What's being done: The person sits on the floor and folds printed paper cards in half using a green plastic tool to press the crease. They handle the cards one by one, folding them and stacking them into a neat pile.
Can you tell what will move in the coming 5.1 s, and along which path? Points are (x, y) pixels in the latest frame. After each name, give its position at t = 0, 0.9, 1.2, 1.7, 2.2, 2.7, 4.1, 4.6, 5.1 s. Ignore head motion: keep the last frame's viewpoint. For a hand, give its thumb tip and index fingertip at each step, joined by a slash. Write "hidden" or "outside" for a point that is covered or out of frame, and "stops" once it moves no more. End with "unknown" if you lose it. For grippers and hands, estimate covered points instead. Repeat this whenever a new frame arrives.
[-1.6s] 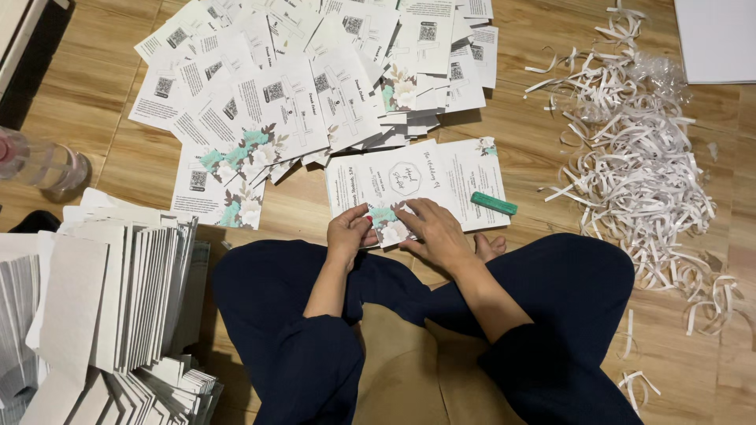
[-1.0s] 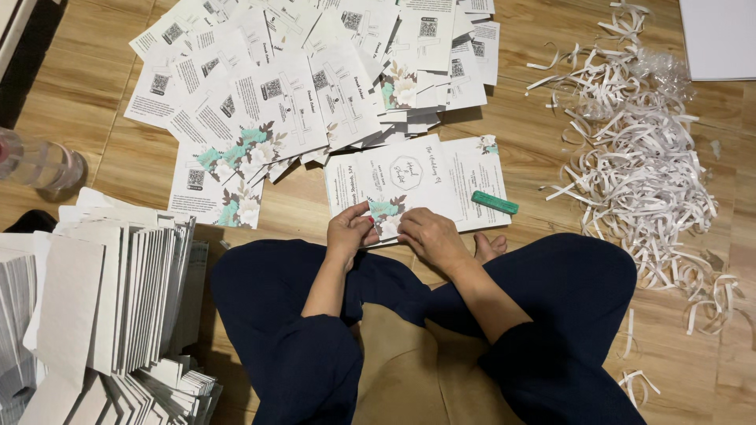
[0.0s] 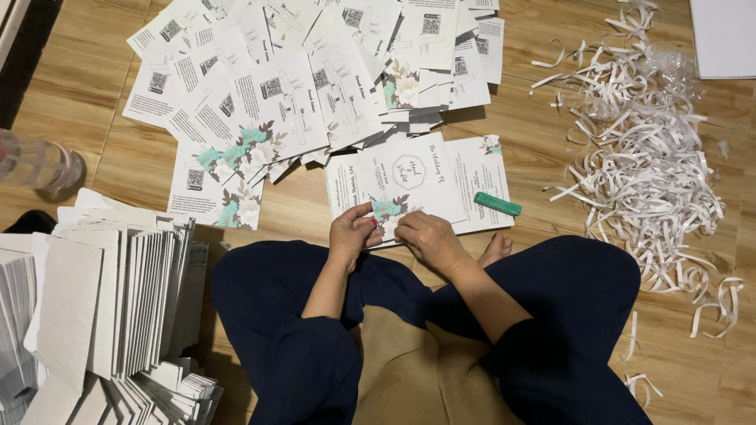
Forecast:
green plastic creasing tool: (499, 204) (499, 204) (499, 204) (489, 198) (468, 187) (459, 223) (509, 126) (551, 187) (551, 187)
stack of unfolded floral invitation sheets: (421, 191) (421, 191) (421, 191) (421, 191) (421, 191) (421, 191) (423, 195) (429, 195) (436, 194)
white floral invitation card: (412, 187) (415, 189) (417, 190) (415, 192) (415, 193) (414, 192) (361, 26) stops
left hand: (374, 221)/(373, 206) (377, 219)/(375, 209) (382, 218)/(379, 216) (378, 219)/(370, 212) (373, 220)/(389, 164) (379, 204)/(409, 179) (333, 190)/(322, 192) (368, 198)/(352, 192) (354, 195)/(344, 191)
right hand: (397, 236)/(399, 236) (396, 235)/(397, 236) (394, 234)/(396, 236) (480, 206)/(483, 189) (468, 192)/(467, 181) (464, 232)/(460, 224) (481, 115)/(495, 114) (503, 154)/(514, 165) (492, 159)/(514, 166)

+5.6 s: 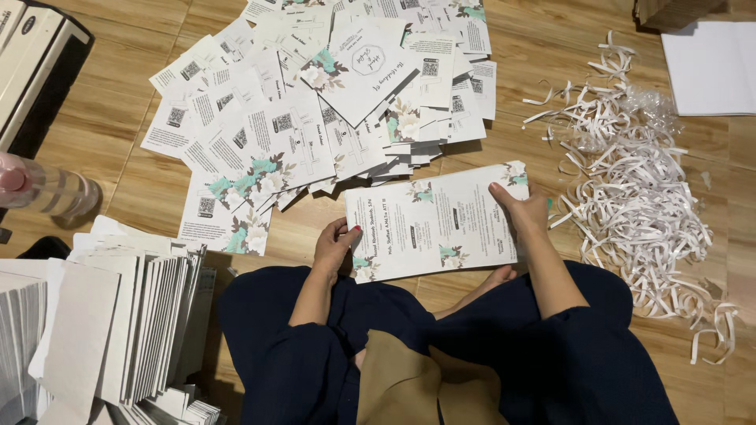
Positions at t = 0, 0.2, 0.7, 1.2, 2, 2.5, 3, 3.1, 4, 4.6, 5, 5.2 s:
stack of unfolded floral invitation sheets: (437, 222) (444, 221) (452, 206) (429, 250) (442, 241) (494, 170) (434, 221) (431, 225) (432, 222) stops
white floral invitation card: hidden hidden hidden hidden hidden hidden (434, 221) (431, 225) (432, 222) (420, 224) (403, 226) (403, 227)
left hand: (364, 227)/(351, 219) (367, 230)/(348, 220) (355, 229)/(348, 210) (339, 286)/(343, 273) (388, 267)/(395, 251) (379, 247)/(373, 239) (377, 221)/(366, 219) (375, 231)/(361, 224) (383, 250)/(370, 216) (404, 221)/(405, 230) (388, 230)/(371, 237) (387, 235)/(364, 222)
right hand: (487, 186)/(509, 187) (503, 184)/(523, 191) (527, 211)/(552, 191) (517, 255)/(515, 235) (426, 274)/(422, 237) (541, 175)/(571, 157) (497, 216)/(517, 218) (493, 227)/(516, 233) (509, 236)/(528, 229) (420, 261)/(428, 256) (421, 221)/(422, 215) (410, 230)/(433, 189)

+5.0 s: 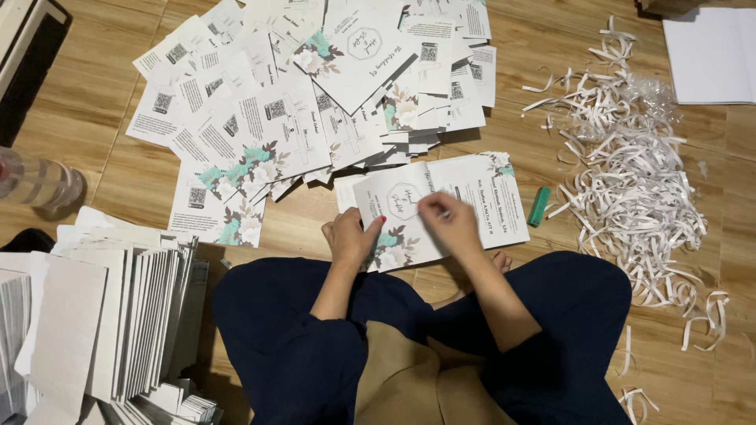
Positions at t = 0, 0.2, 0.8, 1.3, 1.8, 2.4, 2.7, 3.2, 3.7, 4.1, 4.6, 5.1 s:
green plastic creasing tool: (539, 205) (539, 205) (539, 205) (539, 205) (539, 205) (539, 205) (539, 205) (539, 205) (541, 193) (531, 179) (445, 166) (469, 258)
left hand: (383, 219)/(367, 225) (382, 224)/(359, 210) (375, 243)/(365, 194) (376, 243)/(365, 192) (374, 243)/(365, 192) (376, 244)/(366, 193) (376, 244)/(367, 192) (368, 236)/(373, 194) (424, 232)/(432, 195) (417, 231)/(432, 197) (418, 223)/(433, 196) (419, 224)/(434, 196)
right hand: (417, 209)/(418, 203) (406, 219)/(429, 177) (419, 206)/(442, 172) (417, 205)/(441, 171) (416, 204)/(440, 171) (418, 204)/(440, 172) (418, 204)/(439, 171) (420, 203)/(441, 172) (504, 179)/(509, 168) (522, 185)/(537, 177) (452, 179)/(453, 168) (480, 264)/(473, 253)

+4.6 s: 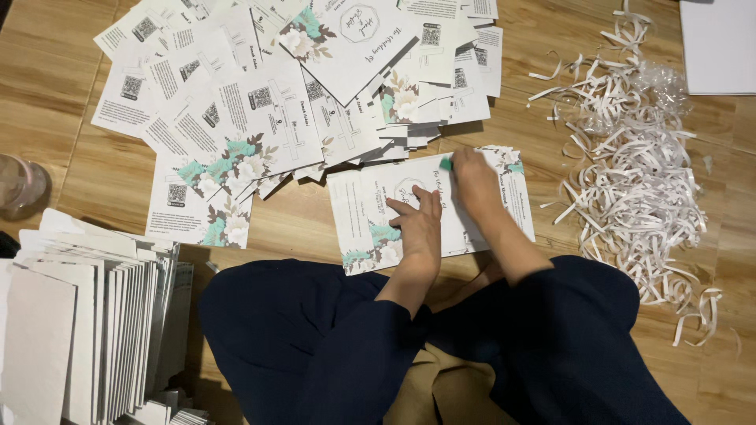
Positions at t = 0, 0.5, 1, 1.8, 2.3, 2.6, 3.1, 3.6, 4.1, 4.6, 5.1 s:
green plastic creasing tool: (449, 165) (472, 263) (466, 217) (537, 208) (414, 251) (458, 206) (466, 201) (473, 197) (473, 196) (468, 197) (466, 196)
white floral invitation card: (410, 210) (412, 211) (416, 214) (231, 118) stops
white floral invitation card: hidden hidden hidden (428, 208) (425, 212) (413, 214) stops
left hand: (418, 224)/(434, 195) (420, 224)/(435, 194) (429, 253)/(413, 195) (368, 229)/(367, 213) (420, 217)/(413, 227) (389, 221)/(378, 212) (376, 246)/(366, 198) stops
right hand: (455, 177)/(456, 166) (482, 267)/(475, 256) (449, 225)/(464, 215) (520, 213)/(542, 210) (403, 257)/(414, 237) (434, 219)/(448, 186) (437, 210)/(458, 171) (432, 214)/(452, 172) stops

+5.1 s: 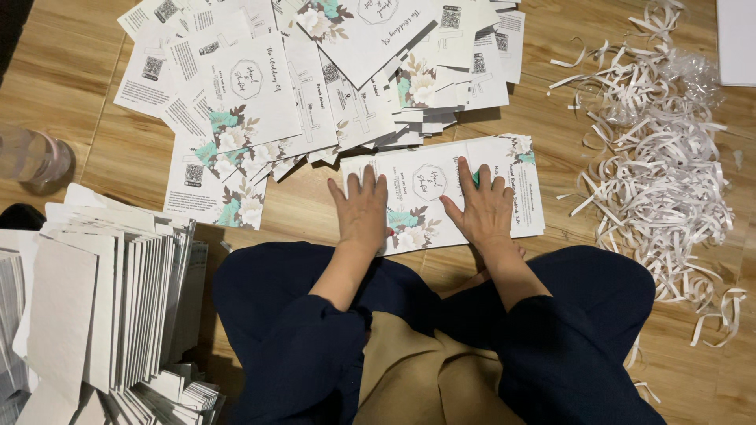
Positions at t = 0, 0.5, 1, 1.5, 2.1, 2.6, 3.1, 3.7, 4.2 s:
green plastic creasing tool: (477, 179) (473, 187) (469, 193) (480, 228) (484, 195) (527, 184) (530, 197) (470, 214) (476, 206)
white floral invitation card: (426, 196) (427, 195) (425, 196) (426, 197) (427, 196) (419, 128) (286, 81) stops
left hand: (387, 233)/(382, 180) (449, 237)/(440, 187) (438, 224)/(450, 182) (429, 211)/(451, 182) (448, 236)/(443, 179) (395, 174)/(385, 170) (406, 230)/(408, 215) (430, 213)/(432, 202) (435, 218)/(435, 208)
right hand: (442, 197)/(462, 160) (461, 189)/(473, 154) (477, 197)/(473, 191) (491, 227)/(485, 228) (458, 202)/(480, 198) (501, 180)/(504, 177) (508, 208)/(545, 195) (445, 223)/(456, 201) (451, 208)/(454, 199)

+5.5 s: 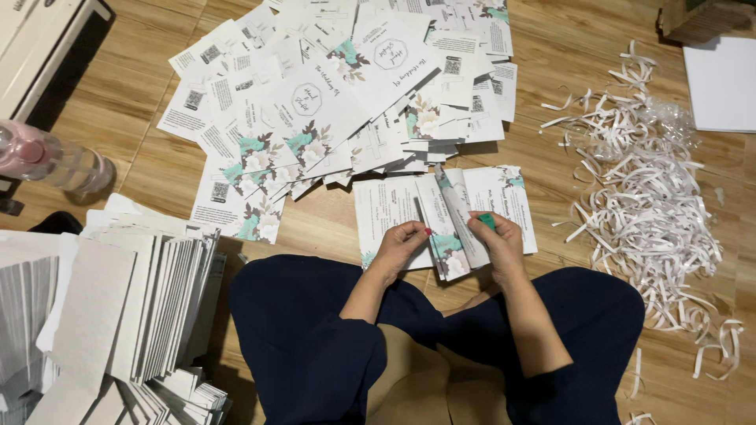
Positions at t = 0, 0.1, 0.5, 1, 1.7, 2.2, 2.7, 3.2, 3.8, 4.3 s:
green plastic creasing tool: (487, 221) (495, 222) (508, 228) (459, 244) (463, 250) (478, 250) (466, 268) (466, 275) (482, 236) (494, 226)
white floral invitation card: (448, 223) (452, 223) (449, 225) (447, 223) (449, 228) (447, 231) (441, 234) (431, 238) (434, 234) (455, 223)
left hand: (428, 230)/(429, 231) (426, 230)/(427, 230) (424, 230)/(422, 232) (434, 235)/(433, 225) (434, 236)/(434, 230) (424, 231)/(422, 235) (430, 235)/(422, 231) (411, 242)/(399, 242) (407, 239)/(403, 243) (403, 254)/(395, 209)
right hand: (469, 221)/(471, 216) (478, 221)/(481, 213) (476, 228)/(495, 215) (429, 248)/(448, 235) (436, 261)/(446, 241) (456, 249)/(475, 222) (449, 273)/(460, 234) (451, 281)/(466, 238) (455, 235)/(468, 228) (467, 231)/(493, 211)

